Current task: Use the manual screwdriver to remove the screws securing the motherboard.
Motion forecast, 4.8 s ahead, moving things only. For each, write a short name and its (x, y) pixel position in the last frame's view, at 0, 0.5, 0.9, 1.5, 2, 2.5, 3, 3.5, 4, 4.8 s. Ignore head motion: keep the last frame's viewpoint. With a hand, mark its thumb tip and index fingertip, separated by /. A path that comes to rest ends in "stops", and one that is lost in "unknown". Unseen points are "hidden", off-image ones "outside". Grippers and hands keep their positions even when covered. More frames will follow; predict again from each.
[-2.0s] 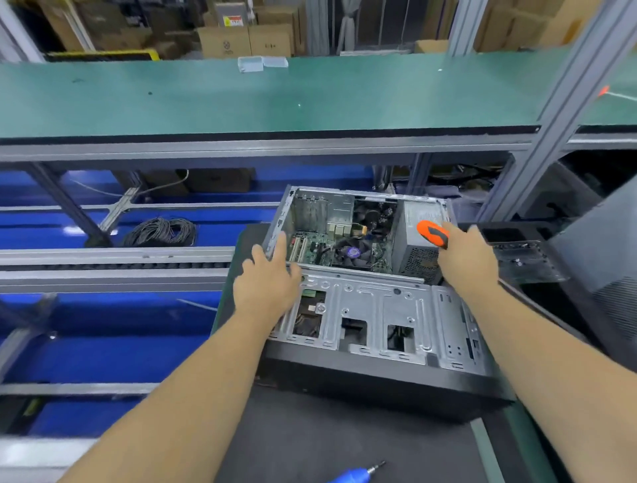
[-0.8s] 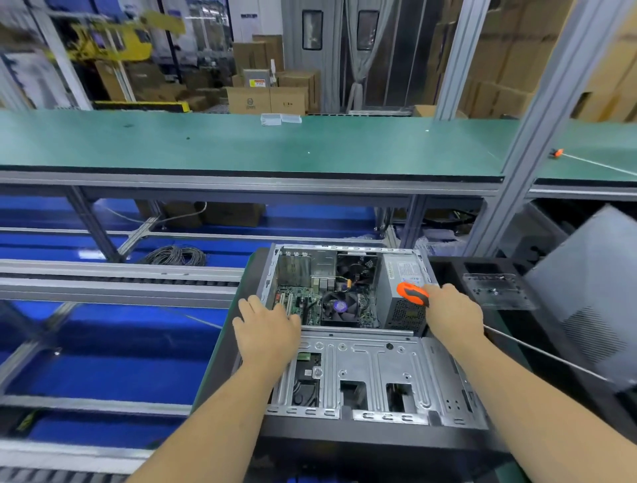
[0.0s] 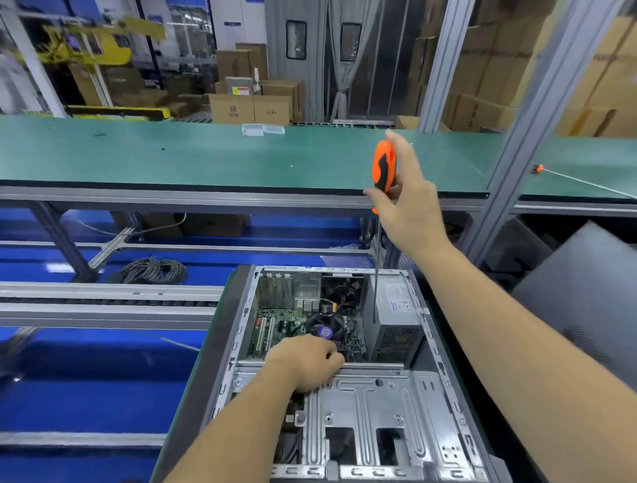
orange and black long screwdriver: (381, 184) (380, 218) (382, 224) (381, 221) (400, 165) (395, 144) (322, 210) (314, 220) (313, 221) (292, 227)
left hand: (338, 354)/(325, 368) (340, 352)/(321, 367) (340, 352)/(320, 367) (340, 351)/(319, 367) (317, 305)/(321, 325) (305, 292)/(310, 310) (250, 295)/(244, 308) stops
right hand: (368, 191)/(388, 138) (368, 222)/(386, 190) (370, 226)/(388, 196) (369, 223)/(388, 193) (384, 165)/(416, 122) (381, 137)/(419, 95) (309, 209)/(331, 182) (302, 223)/(319, 197) (300, 222)/(319, 195) (282, 197)/(299, 205)

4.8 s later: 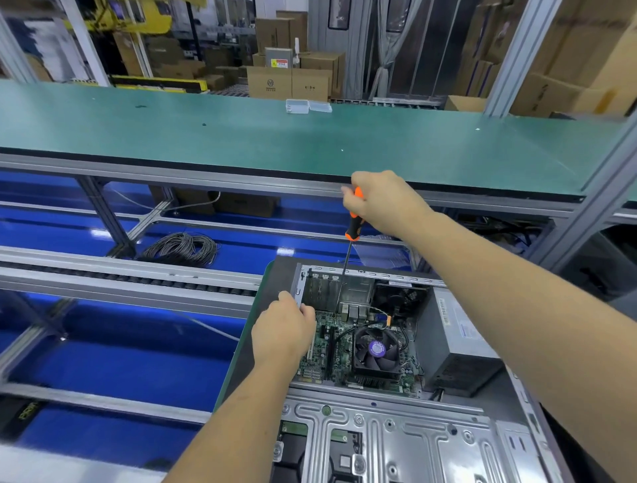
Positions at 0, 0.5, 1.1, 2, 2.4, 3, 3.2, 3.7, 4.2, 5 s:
left hand: (297, 303)/(289, 313) (297, 303)/(289, 312) (296, 304)/(290, 313) (300, 300)/(291, 313) (300, 300)/(291, 311) (301, 300)/(291, 311) (301, 300)/(291, 311) (301, 300)/(292, 310) (300, 299)/(292, 311) (328, 312)/(330, 321)
right hand: (344, 191)/(363, 202) (332, 217)/(328, 203) (327, 225)/(348, 208) (346, 223)/(347, 213) (334, 225)/(350, 212) (337, 218)/(358, 209) (342, 222)/(343, 210) (327, 207)/(348, 211) (337, 208)/(362, 208) (330, 205)/(339, 190)

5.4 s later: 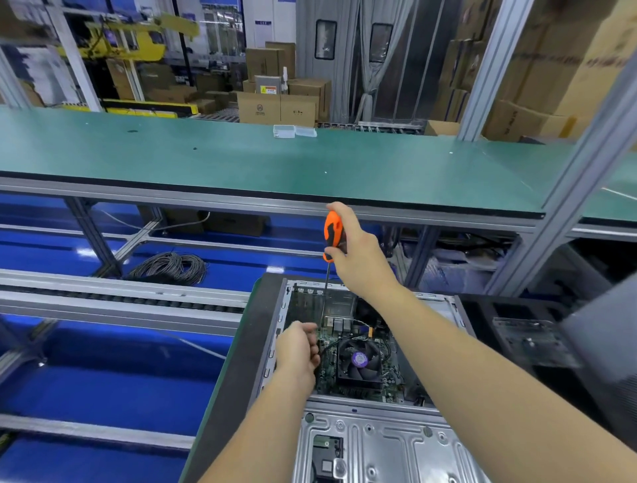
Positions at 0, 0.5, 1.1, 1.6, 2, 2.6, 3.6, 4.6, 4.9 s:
orange and black long screwdriver: (331, 241) (382, 193) (396, 159) (336, 239) (322, 234) (285, 249) (310, 245) (306, 246) (304, 249)
left hand: (306, 337)/(318, 330) (301, 338)/(322, 340) (313, 314)/(311, 325) (261, 314)/(265, 341) (261, 305)/(264, 324) (268, 305)/(270, 327) (273, 303)/(275, 328) stops
right hand: (327, 250)/(328, 205) (375, 194)/(397, 141) (387, 161)/(410, 117) (326, 242)/(335, 206) (315, 241)/(318, 206) (264, 218)/(281, 221) (295, 219)/(314, 223) (296, 210)/(309, 217) (299, 207)/(310, 217)

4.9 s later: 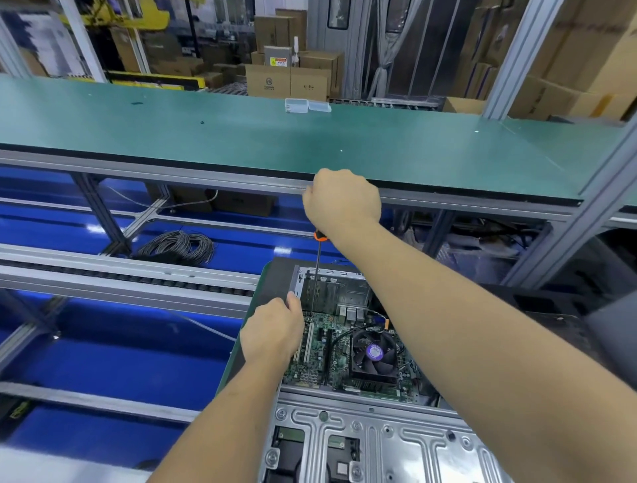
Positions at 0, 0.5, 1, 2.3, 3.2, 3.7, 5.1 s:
orange and black long screwdriver: (320, 234) (318, 233) (310, 225) (313, 221) (332, 227) (319, 230) (314, 229)
right hand: (316, 187)/(328, 200) (305, 204)/(314, 211) (292, 199)/(297, 190) (301, 171)/(312, 204) (323, 205)/(342, 206) (301, 221)/(315, 202) (294, 207)/(320, 205)

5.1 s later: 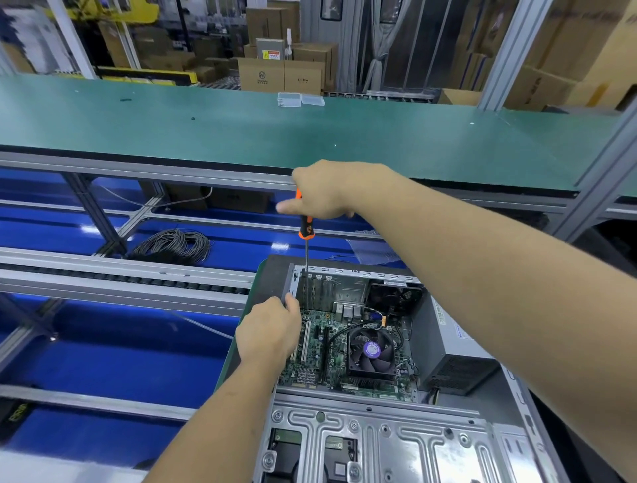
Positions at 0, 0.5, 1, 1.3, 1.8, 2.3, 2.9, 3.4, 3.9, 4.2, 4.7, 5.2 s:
orange and black long screwdriver: (307, 227) (310, 228) (317, 226) (315, 221) (320, 226) (313, 223) (311, 225) (311, 218) (316, 225) (314, 231) (315, 225) (309, 229)
left hand: (284, 292)/(282, 319) (285, 292)/(282, 319) (322, 239)/(314, 228) (323, 229)/(327, 241) (335, 230)/(314, 238) (329, 221)/(323, 235) (324, 232)/(305, 237) (330, 220)/(324, 224) (331, 238)/(316, 244) (334, 232)/(327, 238) (313, 242)/(293, 236) (271, 309)/(276, 329)
right hand: (286, 205)/(313, 203) (292, 201)/(313, 202) (301, 194)/(311, 197) (313, 178)/(326, 182) (329, 190)/(330, 197) (313, 181)/(325, 194) (314, 188)/(323, 197) (296, 195)/(315, 194) (314, 227)/(312, 207) (313, 198)/(315, 205) (322, 211)/(315, 208) (286, 204)/(321, 207)

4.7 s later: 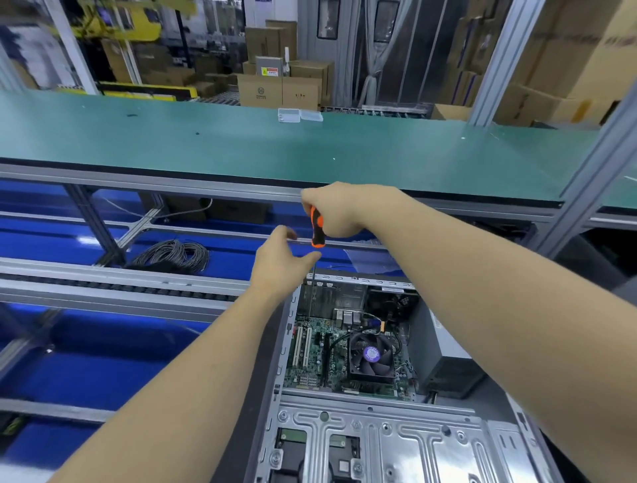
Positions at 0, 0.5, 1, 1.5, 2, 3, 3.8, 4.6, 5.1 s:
left hand: (315, 249)/(295, 244) (274, 314)/(279, 334) (274, 313)/(277, 331) (274, 314)/(277, 331) (274, 314)/(277, 330) (352, 335)/(361, 322) (311, 342)/(324, 337) stops
right hand: (324, 221)/(317, 218) (290, 214)/(323, 217) (305, 228)/(316, 217) (310, 222)/(307, 215) (303, 214)/(334, 216) (302, 216)/(309, 213) (295, 211)/(296, 196) (298, 214)/(297, 186) (308, 229)/(311, 184)

